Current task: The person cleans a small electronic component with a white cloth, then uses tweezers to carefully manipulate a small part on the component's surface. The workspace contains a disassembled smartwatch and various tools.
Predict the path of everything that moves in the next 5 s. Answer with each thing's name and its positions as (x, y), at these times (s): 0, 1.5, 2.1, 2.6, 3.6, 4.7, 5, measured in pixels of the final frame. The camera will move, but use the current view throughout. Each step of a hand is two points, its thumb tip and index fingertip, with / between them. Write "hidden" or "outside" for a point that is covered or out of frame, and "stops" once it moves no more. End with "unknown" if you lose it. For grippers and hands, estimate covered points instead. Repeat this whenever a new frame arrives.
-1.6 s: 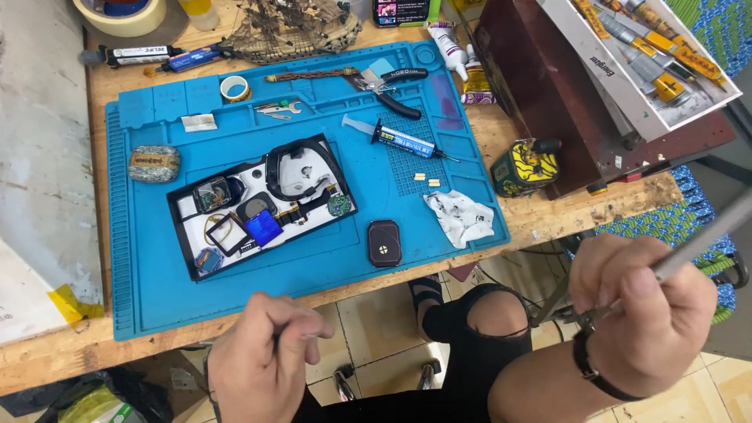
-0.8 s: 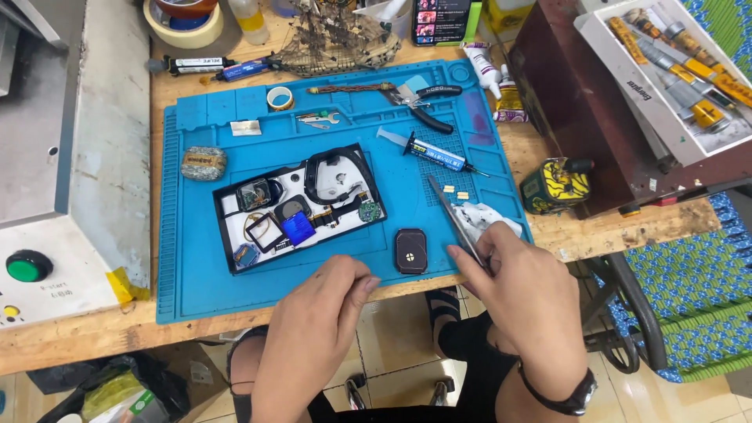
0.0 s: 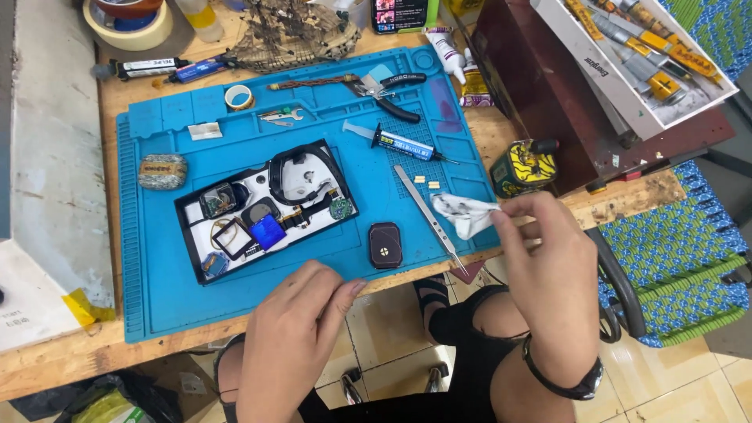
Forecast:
stained white cloth: (464, 214) (329, 349) (301, 359) (304, 361) (320, 350) (344, 400) (335, 391)
left hand: (358, 286)/(337, 306) (318, 340)/(330, 332) (328, 339)/(322, 331) (320, 339)/(314, 337) (333, 341)/(328, 331) (350, 382)/(340, 364) (408, 394)/(395, 384)
right hand: (497, 215)/(504, 218) (361, 363)/(357, 339) (360, 359)/(351, 353) (369, 351)/(354, 348) (363, 353)/(348, 336) (410, 361)/(391, 376) (378, 391)/(348, 363)

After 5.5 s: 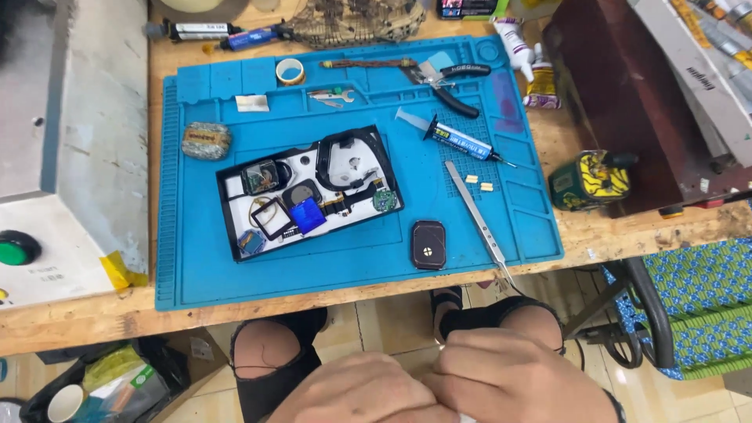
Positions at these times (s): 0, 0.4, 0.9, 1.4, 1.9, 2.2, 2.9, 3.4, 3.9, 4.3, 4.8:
stained white cloth: (465, 417) (485, 249) (457, 252) (445, 247) (448, 249) (444, 249) stops
left hand: (443, 402)/(434, 395) (402, 252)/(409, 231) (413, 246)/(416, 236) (412, 239)/(414, 231) (412, 236)/(414, 228) stops
right hand: (438, 397)/(451, 402) (478, 239)/(477, 237) (468, 273)/(452, 248) (458, 268)/(441, 244) (459, 270)/(442, 244) (456, 261)/(441, 249) (460, 270)/(443, 255) stops

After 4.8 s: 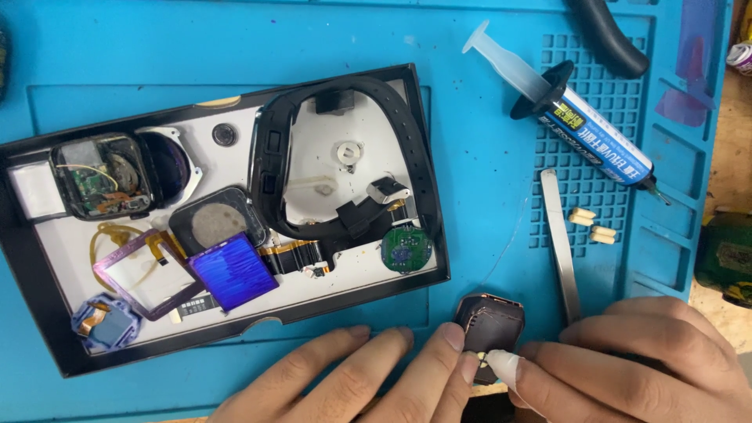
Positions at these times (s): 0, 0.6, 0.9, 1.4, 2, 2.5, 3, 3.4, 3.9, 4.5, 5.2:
stained white cloth: (505, 367) (507, 380) (506, 376) (504, 376) (524, 387) (522, 374) (524, 386) (551, 391) (664, 411) (659, 367) (661, 321)
dark smartwatch component with round gold part: (489, 335) (487, 336) (487, 336) (488, 338) (492, 341) (506, 345) (510, 350) (517, 365) (528, 386) (478, 400) (462, 371)
left hand: (469, 380)/(462, 336) (467, 382)/(462, 340) (471, 380)/(464, 336) (469, 385)/(464, 342) (462, 392)/(473, 361) (471, 378)/(489, 365) (476, 380)/(492, 370) (471, 419)/(488, 371) outside/(502, 373) (430, 422)/(458, 402) outside/(436, 397)
right hand: (531, 410)/(504, 374) (530, 415)/(501, 387) (529, 418)/(504, 385) (526, 417)/(501, 383) (528, 421)/(512, 383) (542, 416)/(516, 375) outside/(521, 387) (548, 419)/(548, 391) outside/(666, 412) (636, 362)/(621, 329) (604, 280)/(633, 273)

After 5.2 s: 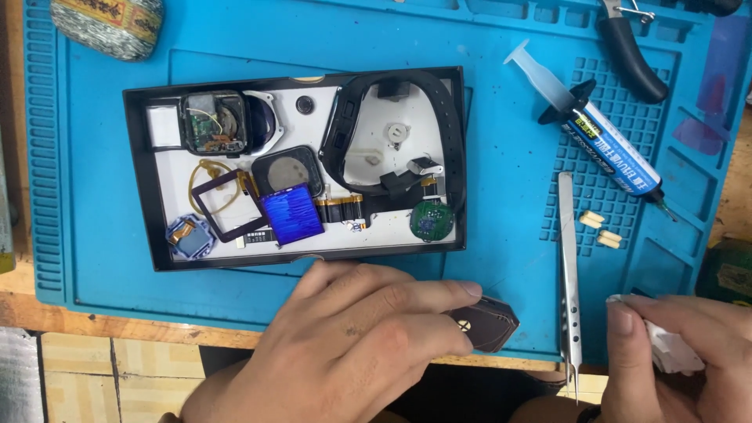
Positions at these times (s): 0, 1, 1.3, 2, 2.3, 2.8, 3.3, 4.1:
metal tweezers: (570, 286) (570, 286) (570, 286) (653, 408) (661, 414) (620, 373) (593, 381) (576, 378)
stained white cloth: (664, 344) (640, 331) (653, 306) stops
dark smartwatch component with round gold part: (482, 324) (472, 321) (468, 328) (484, 295) (483, 301) (485, 302) (479, 299) (476, 296)
left hand: (451, 359)/(460, 340) (488, 351)/(463, 303) (456, 379)/(459, 332) (462, 326)/(473, 284) (470, 341)/(474, 294) (472, 346)/(475, 296) (469, 346)/(470, 289) (466, 330)/(469, 288)
right hand: (616, 299)/(643, 297) (616, 324)/(646, 297) (558, 366)/(627, 340) (643, 373)/(634, 357) (645, 404)/outside (606, 377)/(552, 332) (572, 398)/(538, 338) (564, 409)/(544, 343)

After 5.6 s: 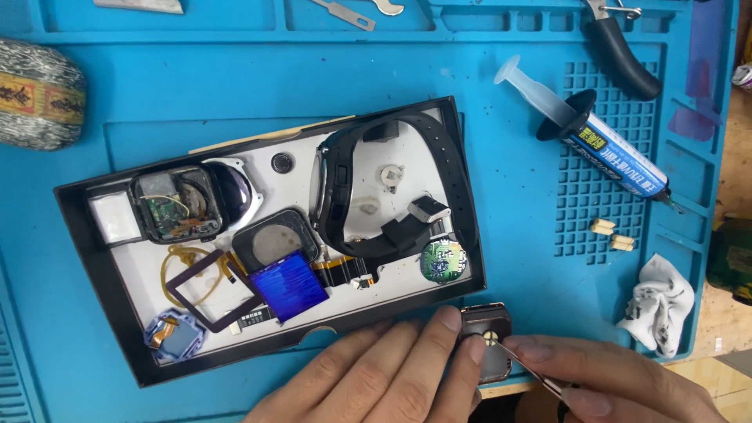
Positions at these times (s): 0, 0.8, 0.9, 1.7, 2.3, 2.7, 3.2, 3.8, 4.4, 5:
metal tweezers: (558, 389) (557, 389) (557, 389) (559, 388) (559, 386) (559, 385) (559, 383) (557, 383) (557, 384) (682, 411)
dark smartwatch component with round gold part: (485, 343) (484, 342) (484, 342) (484, 341) (484, 339) (483, 340) (484, 341) (481, 341) (482, 342) (491, 362)
left hand: (472, 364)/(478, 338) (470, 362)/(476, 337) (471, 358)/(475, 337) (470, 361)/(473, 338) (468, 361)/(474, 335) (471, 358)/(475, 337) (473, 365)/(476, 336) (467, 360)/(474, 336) (473, 363)/(473, 338) (479, 407)/(485, 366)
right hand: (584, 395)/(524, 348) (582, 391)/(523, 347) (581, 392)/(523, 347) (584, 386)/(523, 342) (585, 387)/(523, 342) (577, 385)/(518, 343) (568, 384)/(508, 340) (546, 390)/(488, 343) (537, 384)/(477, 338) outside/(627, 367)

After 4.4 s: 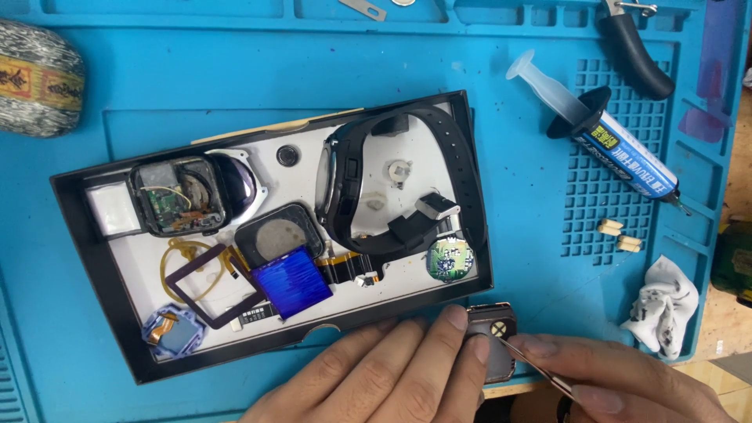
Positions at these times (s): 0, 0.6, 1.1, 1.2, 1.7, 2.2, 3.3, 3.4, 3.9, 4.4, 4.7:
metal tweezers: (560, 385) (686, 414) outside outside outside outside (623, 408) (628, 412) (612, 396) (595, 400) (595, 398)
dark smartwatch component with round gold part: (490, 343) (499, 363) (511, 399) (523, 417) outside outside (480, 380) (481, 380) (475, 359) (468, 350) (468, 349)
left hand: (480, 364)/(481, 338) (486, 408)/(493, 367) outside/(493, 415) outside outside outside (478, 409)/(492, 386) (476, 406)/(490, 388) (470, 398)/(489, 369) (458, 374)/(477, 355) (459, 376)/(476, 353)
right hand: (540, 386)/(479, 338) outside/(632, 369) outside/(691, 396) outside/(706, 395) outside outside (549, 396)/(520, 357) (583, 416)/(552, 366) (560, 357)/(491, 338) (562, 363)/(494, 339) (557, 360)/(490, 335)

